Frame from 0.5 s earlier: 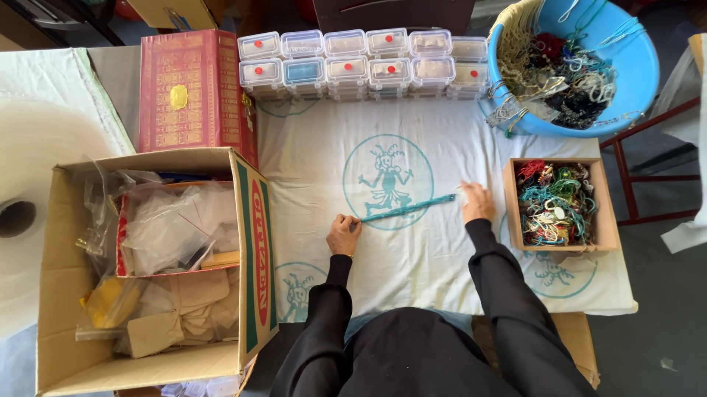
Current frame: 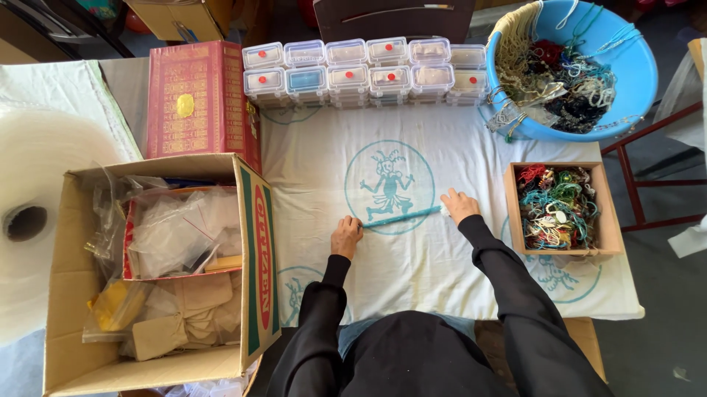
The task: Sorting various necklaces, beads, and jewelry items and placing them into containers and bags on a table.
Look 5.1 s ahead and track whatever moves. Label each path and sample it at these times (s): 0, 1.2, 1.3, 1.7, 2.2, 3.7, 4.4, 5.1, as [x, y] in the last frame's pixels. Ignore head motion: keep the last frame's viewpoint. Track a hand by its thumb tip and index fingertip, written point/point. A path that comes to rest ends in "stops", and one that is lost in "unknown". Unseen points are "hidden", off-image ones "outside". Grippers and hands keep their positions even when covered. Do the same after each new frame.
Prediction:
teal beaded necklace: [401, 217] [412, 207] [408, 207] [405, 201] [403, 203] [408, 210] [403, 213] [413, 204]
small white wipe: [444, 210] [375, 218] [400, 212] hidden hidden [450, 206] [412, 211] [495, 205]
left hand: [361, 227]/[359, 224] [363, 223]/[362, 222] [364, 223]/[362, 222] [364, 221]/[362, 221] [361, 223]/[359, 223] [368, 231]/[368, 227] [366, 231]/[362, 233] [365, 216]/[376, 189]
right hand: [452, 205]/[445, 199] [385, 228]/[375, 212] [407, 218]/[400, 205] [426, 203]/[420, 193] [442, 205]/[433, 195] [444, 211]/[452, 200] [419, 218]/[408, 208] [474, 224]/[500, 205]

